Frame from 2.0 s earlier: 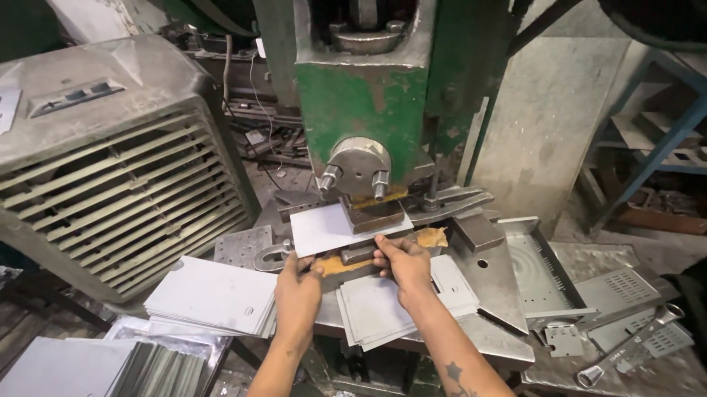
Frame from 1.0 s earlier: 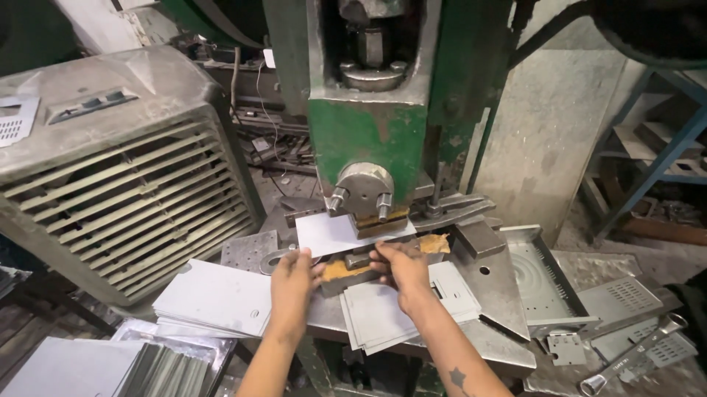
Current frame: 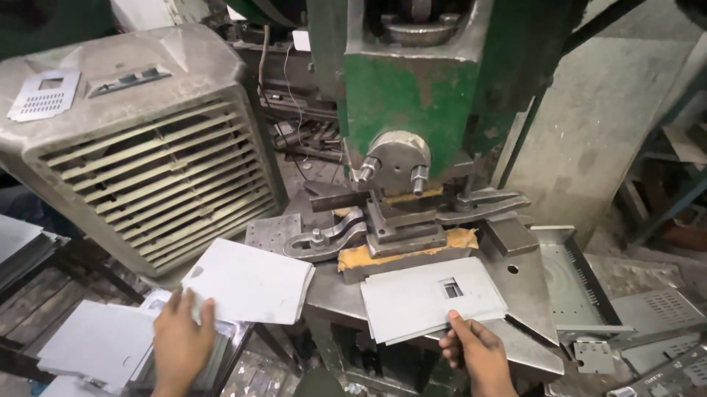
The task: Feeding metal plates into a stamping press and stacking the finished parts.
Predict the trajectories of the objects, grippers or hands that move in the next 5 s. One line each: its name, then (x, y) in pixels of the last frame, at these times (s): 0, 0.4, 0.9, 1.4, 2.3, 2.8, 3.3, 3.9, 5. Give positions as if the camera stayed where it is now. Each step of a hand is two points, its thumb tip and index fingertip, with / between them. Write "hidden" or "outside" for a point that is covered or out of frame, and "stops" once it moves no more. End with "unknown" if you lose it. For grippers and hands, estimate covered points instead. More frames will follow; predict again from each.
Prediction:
grey metal plate: (247, 281) (271, 281) (379, 228) (377, 226) (376, 223) (377, 225) (428, 290) (437, 298) (431, 298)
grey metal plate: hidden hidden (248, 279) (248, 279) (248, 279) (248, 279) (248, 279) (255, 266) (376, 223)
left hand: (214, 304)/(189, 288) (199, 296)/(211, 300) (335, 253)/(340, 251) (348, 267)/(323, 242) (344, 274)/(322, 242) (339, 276)/(324, 242) (217, 267)/(189, 255) (179, 283)/(186, 286) (340, 266)/(321, 241)
right hand: (454, 315)/(455, 336) (420, 327)/(416, 338) (413, 244)/(410, 251) (406, 238)/(405, 248) (405, 238)/(404, 249) (406, 236)/(402, 240) (451, 310)/(445, 315) (436, 326)/(428, 339) (403, 237)/(401, 243)

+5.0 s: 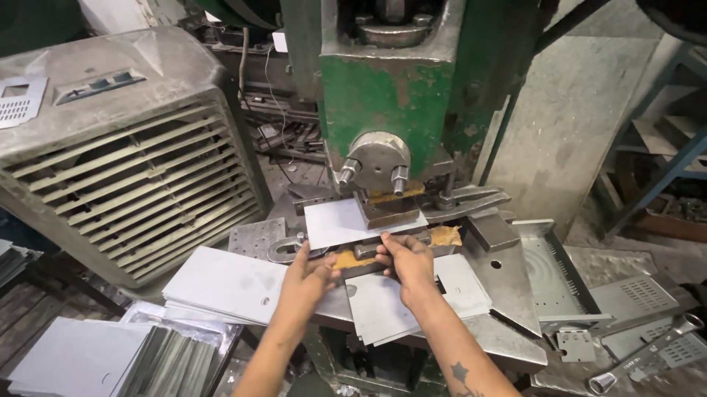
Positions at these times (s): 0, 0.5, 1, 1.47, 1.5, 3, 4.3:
grey metal plate: (226, 283) (226, 283) (231, 295) (222, 298) (224, 298) (354, 221) (359, 224)
left hand: (324, 267)/(305, 243) (197, 284)/(168, 269) (164, 324)/(166, 330) (156, 333)/(160, 337) (158, 334)/(162, 338) (323, 254)/(308, 238) (325, 273)/(305, 244)
right hand: (386, 235)/(384, 241) (385, 238)/(385, 245) (388, 229)/(383, 232) (396, 260)/(392, 263) (394, 254)/(390, 257) (382, 235)/(379, 239) (383, 236)/(385, 246)

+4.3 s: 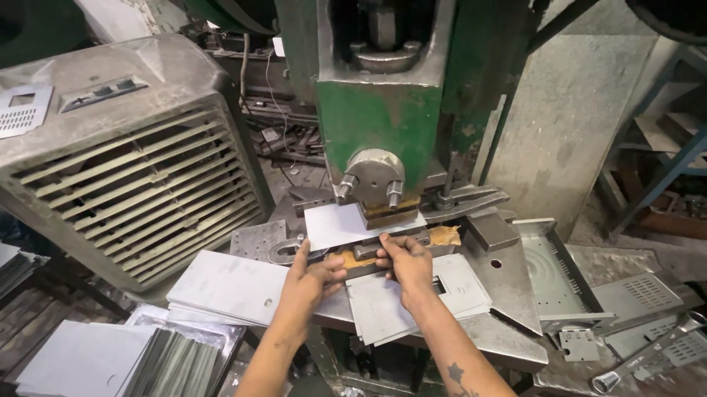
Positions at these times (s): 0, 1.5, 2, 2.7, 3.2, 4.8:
grey metal plate: (359, 224) (420, 292) (415, 296) (415, 296) (415, 296) hidden
grey metal plate: (230, 287) (242, 299) (361, 259) (357, 223) (361, 225) (411, 293)
left hand: (325, 273)/(306, 244) (173, 317)/(180, 325) (297, 276)/(307, 277) (321, 257)/(312, 245) (333, 265)/(311, 243) unknown
right hand: (383, 236)/(386, 245) (421, 326)/(414, 339) (391, 285)/(387, 280) (391, 236)/(390, 240) (396, 235)/(397, 240) (436, 309)/(432, 323)

